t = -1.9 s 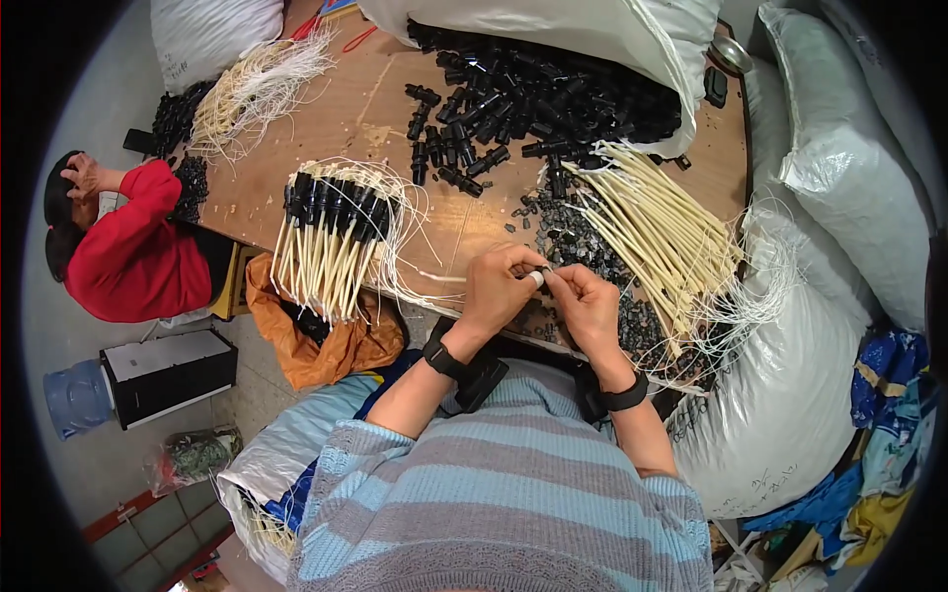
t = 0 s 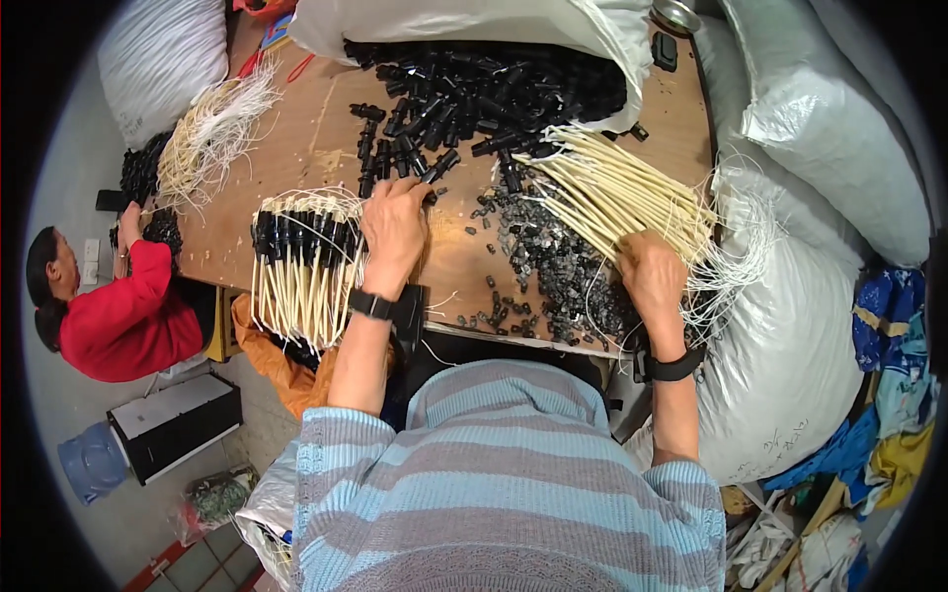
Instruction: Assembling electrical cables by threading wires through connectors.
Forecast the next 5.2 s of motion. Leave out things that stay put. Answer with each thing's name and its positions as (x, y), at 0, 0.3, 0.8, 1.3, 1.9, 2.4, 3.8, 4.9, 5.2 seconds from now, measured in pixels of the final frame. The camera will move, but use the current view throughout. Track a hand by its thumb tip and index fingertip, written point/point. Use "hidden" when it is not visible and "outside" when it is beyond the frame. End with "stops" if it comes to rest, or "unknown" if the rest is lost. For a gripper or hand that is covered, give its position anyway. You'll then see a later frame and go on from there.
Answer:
cream plastic rod with white cord: (590, 234) (572, 226) (599, 246) (591, 241) (569, 271) (513, 237) (435, 300) (485, 287) (439, 298)
black plastic connector: (427, 197) (444, 205) (428, 236) (486, 230) (491, 246) (495, 259) (513, 274) (522, 284) (524, 281)
left hand: (412, 205)/(425, 187) (443, 215)/(445, 194) (421, 246)/(430, 221) (481, 248)/(502, 220) (518, 273)/(537, 261) (506, 268)/(508, 252) (488, 290)/(511, 256) (466, 236)/(480, 213) (509, 261)/(535, 223)
right hand: (619, 254)/(623, 248) (614, 242)/(620, 239) (659, 252)/(657, 253) (644, 289)/(647, 266) (573, 269)/(565, 232) (514, 293)/(515, 271) (529, 278)/(528, 270) (537, 272)/(535, 270) (529, 261)/(527, 265)

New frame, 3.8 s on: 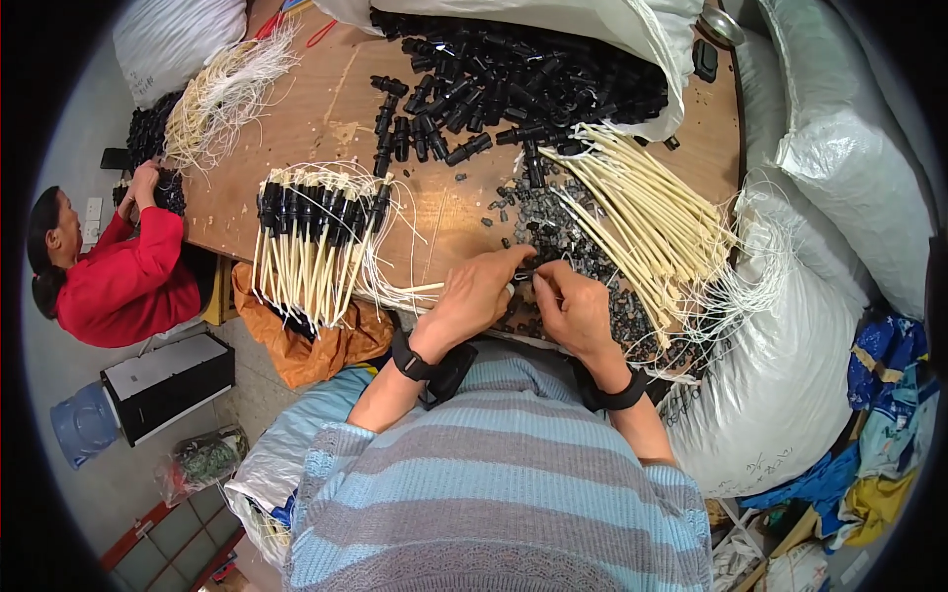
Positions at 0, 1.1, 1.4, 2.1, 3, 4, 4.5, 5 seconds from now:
cream plastic rod with white cord: (441, 287) (494, 279) (446, 285) (452, 280) (390, 200) (361, 242) stops
black plastic connector: (524, 271) (533, 281) (535, 279) (542, 272) (382, 221) (370, 214) stops
cream plastic rod with white cord: hidden hidden hidden hidden hidden (564, 228) (541, 252) (552, 258)
black plastic connector: (468, 149) (468, 149) (468, 149) (468, 149) (468, 149) (479, 208) (495, 233) (529, 268)
cream plastic rod with white cord: hidden hidden hidden hidden hidden (590, 224) (570, 248) (543, 240)
left hand: (497, 284)/(524, 252) (479, 225)/(497, 203) (523, 257)/(555, 223) (531, 281)/(550, 255) (380, 228)/(376, 215) (480, 214)/(480, 197) (482, 234)/(502, 220) (511, 262)/(525, 243)
right hand: (541, 277)/(541, 269) (549, 272)/(547, 269) (542, 259)/(539, 262) (573, 261)/(562, 254) (560, 246)/(559, 238) (621, 257)/(623, 248) (576, 276)/(571, 261) (601, 272)/(599, 278)

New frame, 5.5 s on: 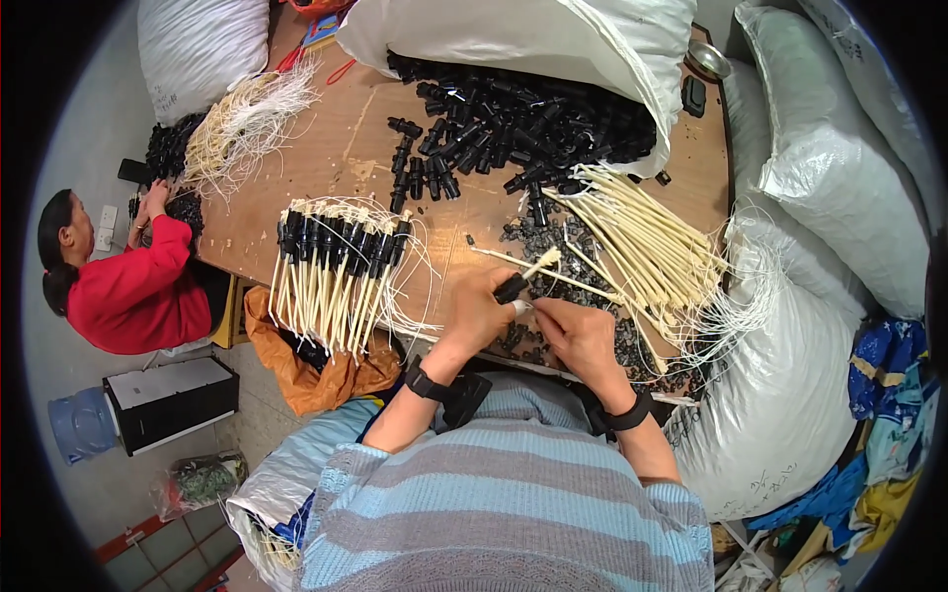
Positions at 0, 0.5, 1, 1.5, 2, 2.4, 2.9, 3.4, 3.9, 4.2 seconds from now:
cream plastic rod with white cord: (533, 271) (447, 313) (439, 311) (493, 323) (468, 307) (455, 281) (452, 305) (453, 316) (384, 260) (381, 282)
black plastic connector: (510, 289) (526, 301) (531, 309) (536, 317) (531, 308) (528, 300) (544, 311) (471, 270) (404, 233) (402, 235)
cream plastic rod with white cord: (545, 274) (545, 274) (545, 274) (545, 274) (545, 274) (545, 274) (545, 274) (545, 274) (545, 274) (567, 278)
left hand: (515, 304)/(518, 283) (503, 311)/(525, 285) (513, 314)/(521, 302) (463, 242)/(478, 230) (540, 312)/(564, 301) (525, 304)/(532, 290) (528, 318)/(544, 292) (526, 322)/(544, 299) (386, 246)/(377, 212) (523, 220)/(547, 204)
right hand: (539, 314)/(540, 300) (544, 306)/(543, 296) (539, 313)/(538, 300) (553, 306)/(550, 306) (549, 311)/(535, 299) (543, 305)/(544, 297) (569, 305)/(559, 295) (547, 311)/(553, 306) (543, 307)/(553, 292) (593, 293)/(592, 285)

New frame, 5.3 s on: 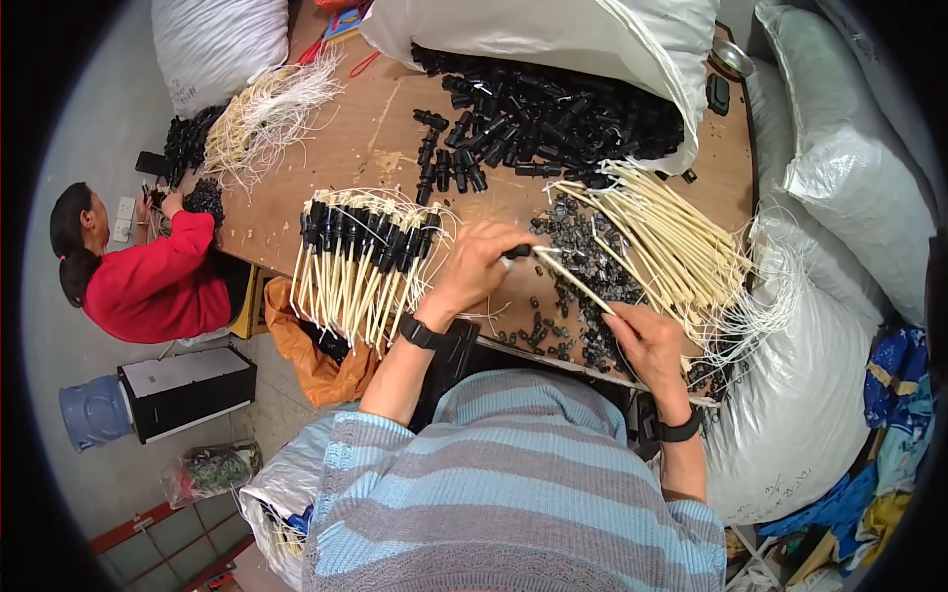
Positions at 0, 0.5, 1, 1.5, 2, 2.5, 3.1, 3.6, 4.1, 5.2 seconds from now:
cream plastic rod with white cord: (581, 286) (541, 246) (572, 262) (594, 289) (459, 316) (528, 337) (468, 317) hidden hidden (536, 263)
black plastic connector: (517, 252) (510, 264) (537, 283) (553, 296) (556, 301) (555, 324) hidden hidden hidden (507, 274)
left hand: (507, 263)/(537, 249) (523, 287)/(528, 274) (538, 299)/(544, 278) (530, 307)/(554, 281) (542, 307)/(550, 299) (519, 270)/(531, 247) (546, 309)/(552, 301) (557, 271)/(571, 242) (560, 282)/(567, 263) (496, 280)/(504, 257)
right hand: (606, 320)/(610, 310) (656, 304)/(659, 310) (570, 308)/(570, 300) (572, 303)/(570, 295) (562, 307)/(563, 299) (569, 301)/(568, 296) (561, 310)/(560, 307) (587, 285)/(584, 290) (577, 286)/(576, 284) (552, 278)/(559, 256)

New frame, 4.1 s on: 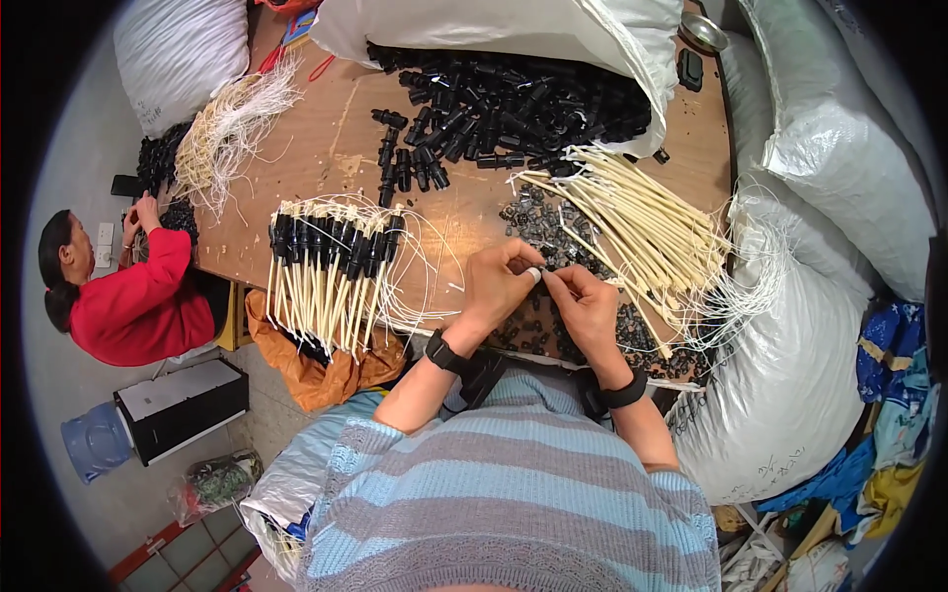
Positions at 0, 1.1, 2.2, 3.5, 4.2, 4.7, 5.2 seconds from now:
cream plastic rod with white cord: hidden (499, 259) (335, 293) (488, 257) (384, 292) (374, 287) (363, 287)
black plastic connector: hidden (477, 271) (353, 244) (469, 269) (476, 284) (455, 276) (442, 272)
left hand: (532, 274)/(538, 254) (464, 278)/(469, 254) (371, 246)/(358, 223) (461, 283)/(462, 248) (454, 294)/(475, 271) (435, 286)/(453, 262) (419, 279)/(435, 258)
right hand: (549, 277)/(549, 276) (520, 273)/(526, 250) (543, 299)/(546, 284) (494, 266)/(485, 270) (494, 278)/(487, 281) (487, 290)/(485, 286) (510, 268)/(506, 266)

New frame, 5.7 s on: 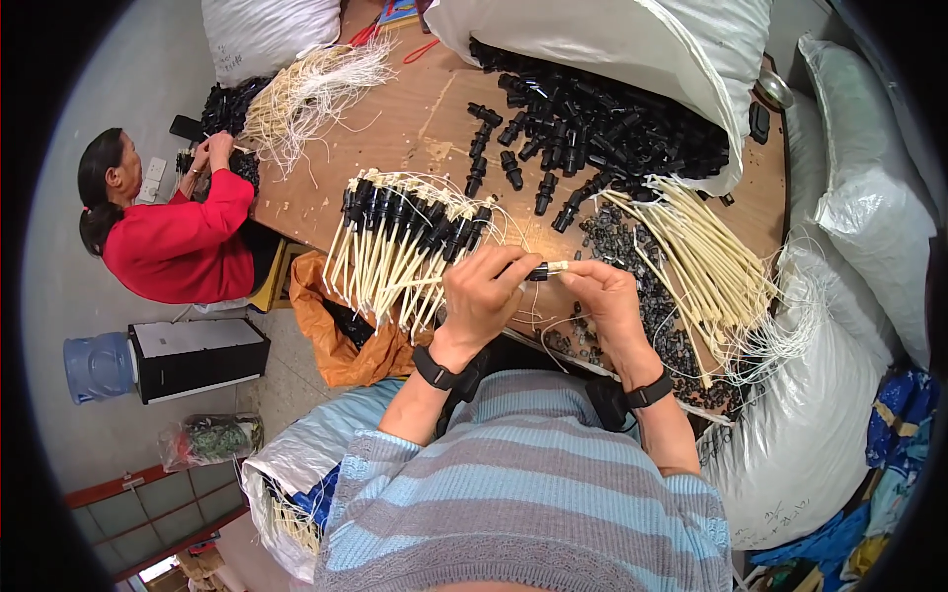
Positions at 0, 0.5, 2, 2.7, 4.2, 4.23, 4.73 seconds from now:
cream plastic rod with white cord: (444, 280) (416, 265) hidden hidden hidden hidden hidden
black plastic connector: (535, 272) (441, 225) hidden hidden hidden hidden hidden
cream plastic rod with white cord: hidden hidden (602, 283) (624, 291) (511, 303) (509, 302) (571, 303)
black plastic connector: (545, 194) (545, 194) (560, 250) (606, 296) (604, 300) (604, 301) (611, 306)
left hand: (507, 274)/(529, 256) (437, 238)/(437, 210) (550, 253)/(566, 238) (592, 307)/(605, 288) (582, 316)/(602, 291) (579, 314)/(596, 293) (572, 264)/(578, 249)
right hand: (565, 274)/(558, 272) (526, 371)/(520, 335) (636, 321)/(636, 311) (650, 302)/(652, 299) (600, 316)/(602, 306) (601, 315)/(602, 305) (619, 306)/(618, 301)

